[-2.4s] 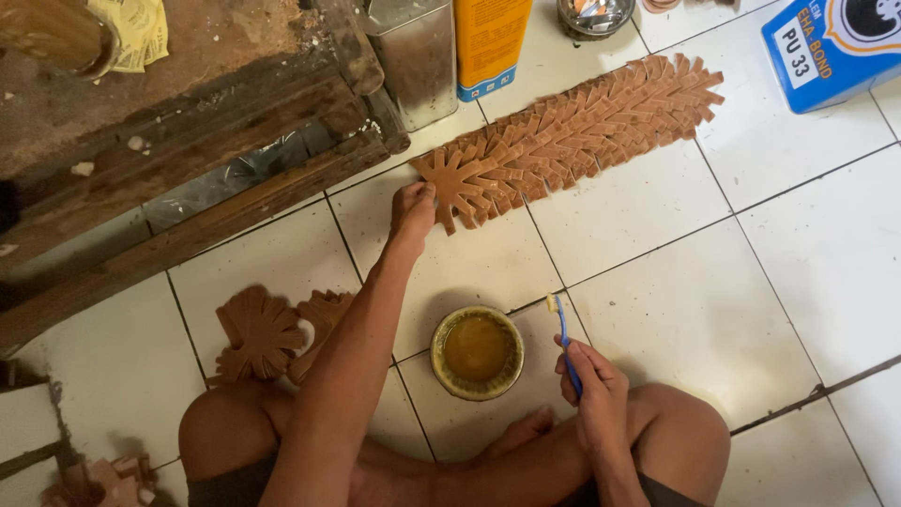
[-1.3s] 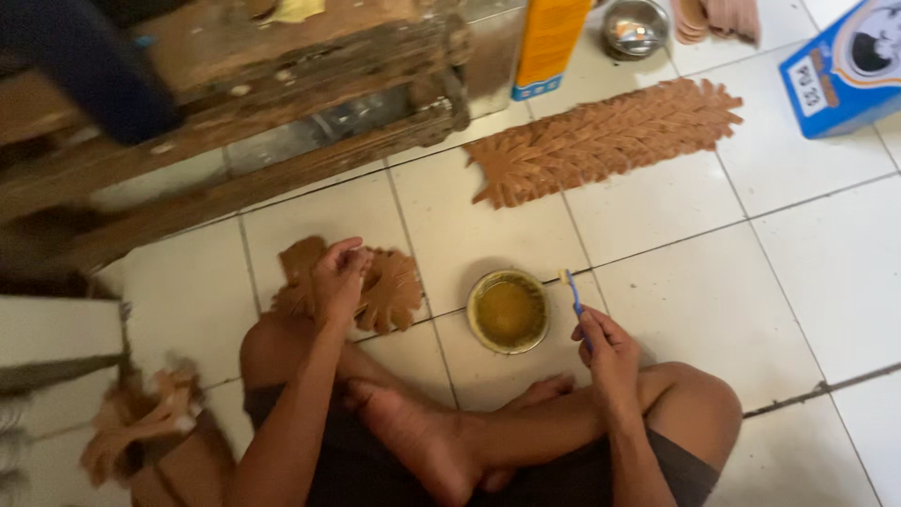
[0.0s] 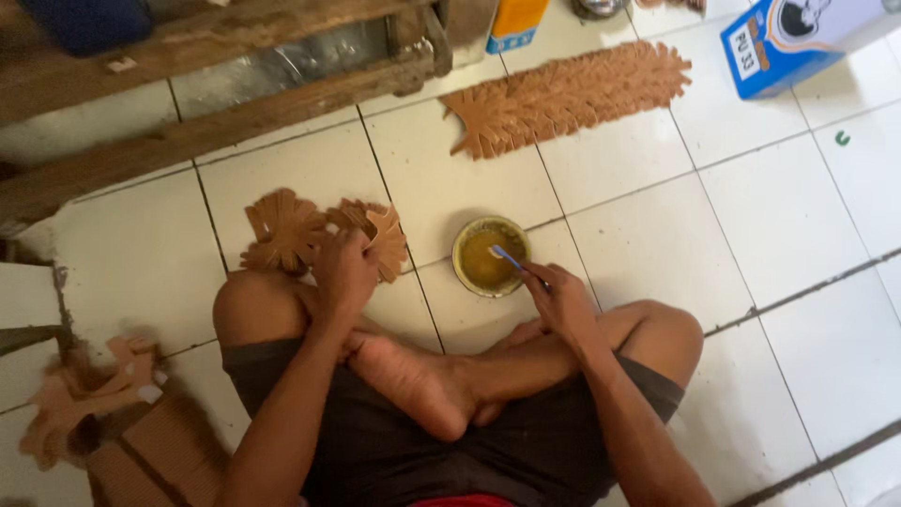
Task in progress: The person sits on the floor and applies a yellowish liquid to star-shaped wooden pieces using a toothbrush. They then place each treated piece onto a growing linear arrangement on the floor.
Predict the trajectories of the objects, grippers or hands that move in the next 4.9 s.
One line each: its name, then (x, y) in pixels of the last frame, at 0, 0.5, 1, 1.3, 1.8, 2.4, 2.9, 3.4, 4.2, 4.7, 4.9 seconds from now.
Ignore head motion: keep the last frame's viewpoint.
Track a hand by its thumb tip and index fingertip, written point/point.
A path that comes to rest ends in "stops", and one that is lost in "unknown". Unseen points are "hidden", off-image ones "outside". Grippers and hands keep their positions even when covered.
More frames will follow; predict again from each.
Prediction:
blue toothbrush: (517, 265) (540, 268) (588, 322) (568, 314) (560, 303) (567, 333) (726, 339) (584, 341) (629, 340) (590, 337) (584, 328)
brown star-shaped cutout: (377, 238) (381, 265) (489, 357) (473, 363) (473, 374) (465, 377) (479, 340) (492, 353) (473, 323) stops
left hand: (376, 248)/(365, 243) (372, 265)/(371, 266) (502, 338)/(516, 309) (492, 342)/(502, 312) (494, 354)/(503, 338) (480, 354)/(491, 329) (503, 353)/(511, 335) (518, 362)/(530, 331) (510, 349)/(518, 335) (509, 356)/(521, 320) (504, 357)/(518, 319)
right hand: (527, 276)/(525, 264) (562, 287)/(559, 272) (606, 344)/(608, 323) (578, 338)/(578, 316) (589, 331)/(587, 319) (557, 365)/(527, 344) (735, 343)/(716, 316) (599, 360)/(592, 335) (645, 358)/(635, 338) (602, 353)/(599, 329) (599, 348)/(594, 327)

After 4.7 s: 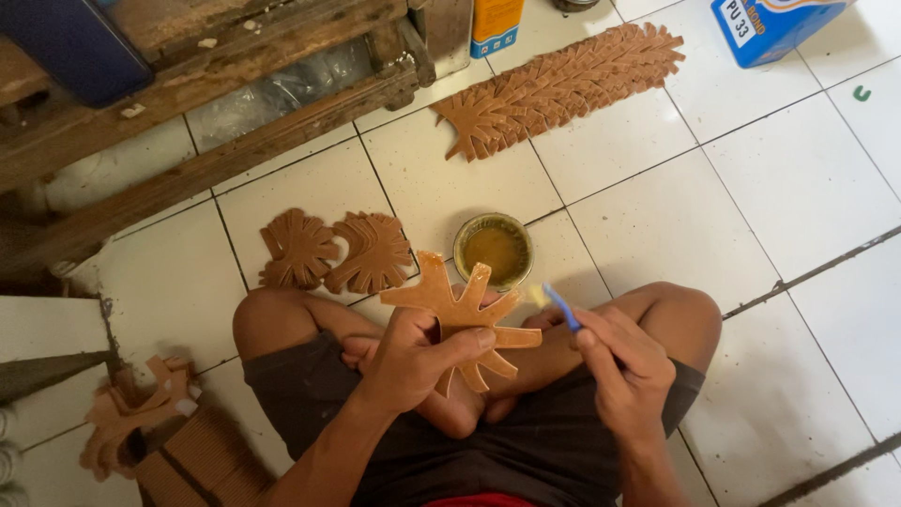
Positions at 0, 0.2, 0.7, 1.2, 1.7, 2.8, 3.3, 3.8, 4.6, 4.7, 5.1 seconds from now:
blue toothbrush: (566, 313) (564, 307) (511, 261) (600, 261) (544, 298) (568, 264) (540, 307) (580, 304) (537, 302) (540, 304) (530, 300)
brown star-shaped cutout: (463, 318) (461, 320) (428, 320) (359, 298) (431, 305) (440, 311) (429, 299) (431, 300) (416, 297) (418, 298) (425, 299)
left hand: (483, 337)/(497, 303) (479, 338)/(495, 302) (454, 336)/(464, 314) (389, 307)/(388, 291) (466, 309)/(481, 283) (467, 314)/(480, 292) (465, 296)/(470, 271) (460, 298)/(461, 266) (449, 299)/(453, 279) (453, 299)/(456, 278) (460, 304)/(467, 283)
right hand: (579, 328)/(573, 305) (580, 325)/(573, 305) (520, 267)/(519, 254) (621, 284)/(614, 269) (559, 315)/(553, 291) (587, 288)/(584, 272) (558, 329)/(553, 309) (585, 322)/(580, 301) (549, 325)/(542, 299) (553, 324)/(546, 302) (546, 316)/(545, 294)

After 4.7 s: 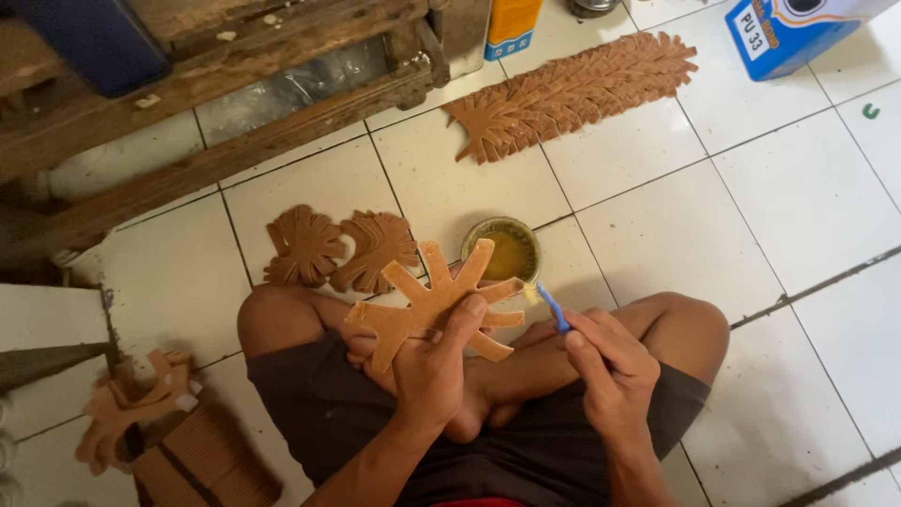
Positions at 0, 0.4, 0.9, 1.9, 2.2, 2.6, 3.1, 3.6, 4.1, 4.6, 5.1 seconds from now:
blue toothbrush: (558, 313) (550, 309) (515, 262) (551, 289) (563, 275) (568, 307) (542, 307) (549, 310) (629, 271) (549, 256) (553, 239)
brown star-shaped cutout: (435, 303) (442, 304) (391, 289) (437, 275) (437, 272) (456, 281) (429, 263) (419, 257) (418, 248) (444, 202) (459, 125)
left hand: (471, 305)/(474, 284) (479, 310)/(485, 290) (394, 288)/(403, 270) (466, 280)/(478, 280) (467, 283)/(477, 277) (488, 295)/(510, 300) (464, 275)/(478, 261) (455, 267)/(467, 251) (442, 261)/(455, 259) (440, 207)/(441, 215) (450, 120)/(455, 130)
right hand: (570, 334)/(564, 311) (565, 325)/(566, 303) (526, 270)/(524, 261) (566, 310)/(563, 287) (582, 307)/(579, 285) (542, 331)/(546, 320) (552, 329)/(547, 305) (563, 333)/(557, 311) (636, 280)/(622, 263) (561, 270)/(549, 263) (562, 248)/(551, 242)

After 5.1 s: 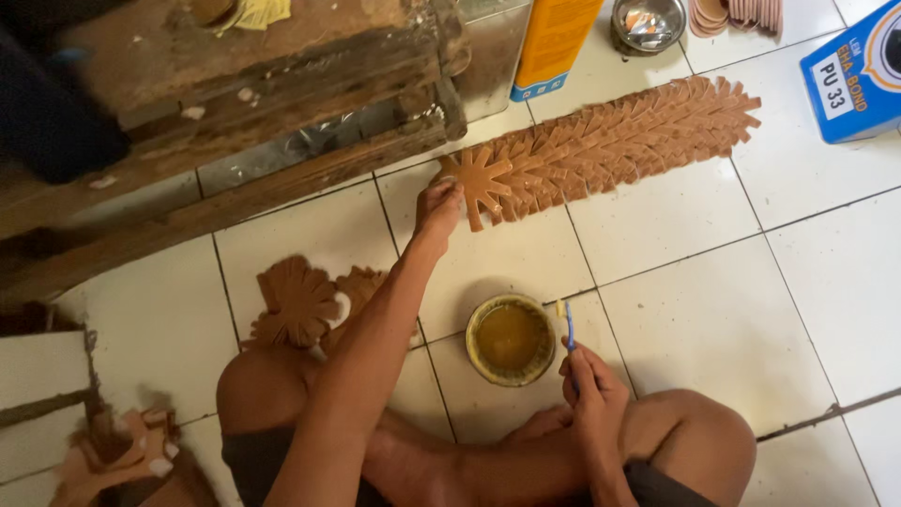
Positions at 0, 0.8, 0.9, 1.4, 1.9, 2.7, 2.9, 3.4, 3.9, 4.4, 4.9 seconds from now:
blue toothbrush: (570, 339) (565, 339) (564, 338) (563, 338) (559, 339) (551, 345) (549, 350) (530, 368) (525, 370) (525, 369) (586, 384)
left hand: (464, 180)/(469, 189) (468, 175)/(473, 184) (470, 175)/(473, 183) (460, 193)/(460, 192) (446, 184)/(442, 176) (401, 259)/(391, 239) (351, 300)/(344, 283) (385, 341)/(372, 325) (296, 319)/(276, 292) (300, 322)/(270, 289) (278, 332)/(278, 318)
right hand: (580, 354)/(568, 341) (574, 353)/(563, 341) (573, 353)/(561, 342) (575, 355)/(563, 344) (569, 352)/(556, 344) (561, 362)/(551, 348) (559, 369)/(549, 354) (540, 385)/(541, 364) (535, 389)/(535, 369) (531, 381)/(529, 364) (612, 406)/(606, 383)

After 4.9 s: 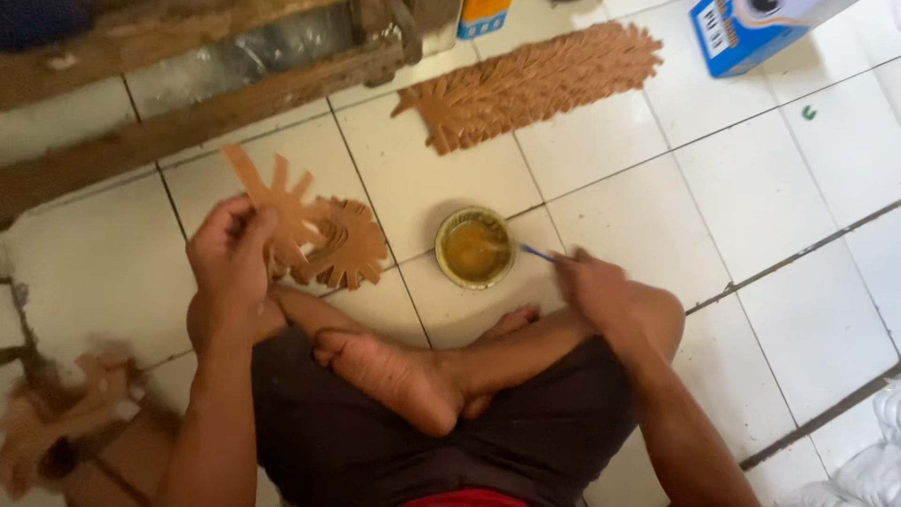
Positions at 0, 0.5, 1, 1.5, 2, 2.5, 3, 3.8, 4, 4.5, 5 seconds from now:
blue toothbrush: (546, 256) (587, 308) (538, 320) (609, 264) (548, 321) (545, 331) (649, 298) (551, 330) (568, 317) (635, 297) (558, 321)
brown star-shaped cutout: (279, 213) (461, 351) (458, 365) (470, 337) (466, 355) (467, 361) (433, 323) (451, 344) (451, 343) (457, 316) (440, 322)
left hand: (266, 214)/(264, 205) (473, 329)/(485, 297) (467, 337)/(484, 303) (468, 345)/(474, 300) (487, 351)/(495, 315) (491, 354)/(499, 323) (451, 331)/(455, 301) (461, 335)/(482, 311) (464, 337)/(485, 316) (467, 346)/(471, 321) (459, 348)/(471, 333)
right hand: (569, 268)/(562, 253) (607, 331)/(605, 306) (558, 334)/(555, 308) (607, 285)/(605, 262) (565, 336)/(561, 314) (576, 341)/(570, 319) (653, 310)/(645, 287) (569, 342)/(559, 321) (579, 336)/(570, 314) (642, 306)/(629, 286) (577, 344)/(569, 320)

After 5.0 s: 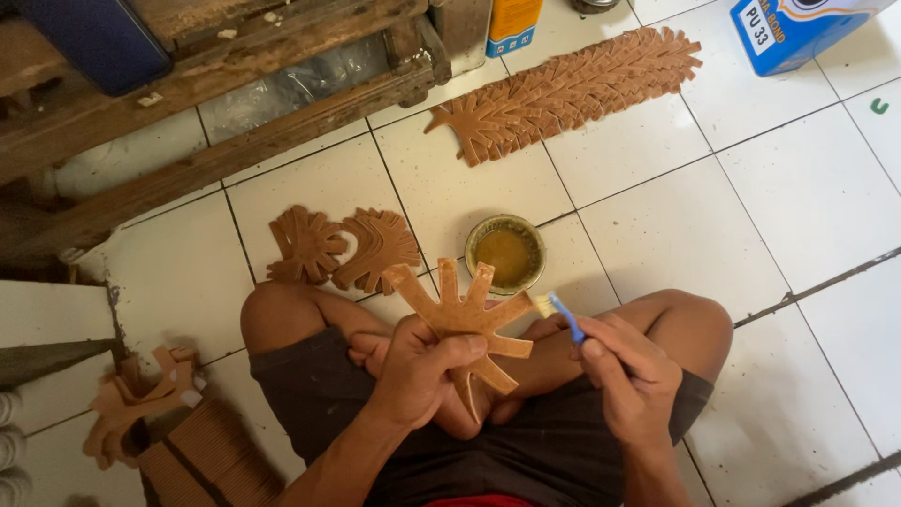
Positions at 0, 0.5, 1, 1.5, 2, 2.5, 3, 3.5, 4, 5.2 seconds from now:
blue toothbrush: (569, 320) (553, 321) (579, 320) (527, 264) (627, 261) (556, 295) (559, 291) (546, 310) (570, 318) (602, 294)
brown star-shaped cutout: (462, 324) (462, 329) (462, 331) (425, 326) (399, 303) (448, 307) (453, 316) (441, 297) (437, 295) (418, 261)
left hand: (471, 344)/(484, 331) (468, 341)/(495, 312) (466, 341)/(491, 310) (446, 331)/(445, 302) (434, 308)/(435, 289) (481, 316)/(490, 289) (479, 327)/(484, 298) (464, 306)/(470, 280) (456, 301)/(456, 268) (452, 276)/(460, 258)
right hand: (588, 342)/(580, 319) (576, 342)/(566, 320) (591, 339)/(582, 317) (537, 274)/(535, 262) (634, 278)/(636, 267) (572, 320)/(567, 299) (586, 313)/(580, 296) (563, 335)/(553, 313) (580, 337)/(572, 316) (613, 313)/(610, 295)

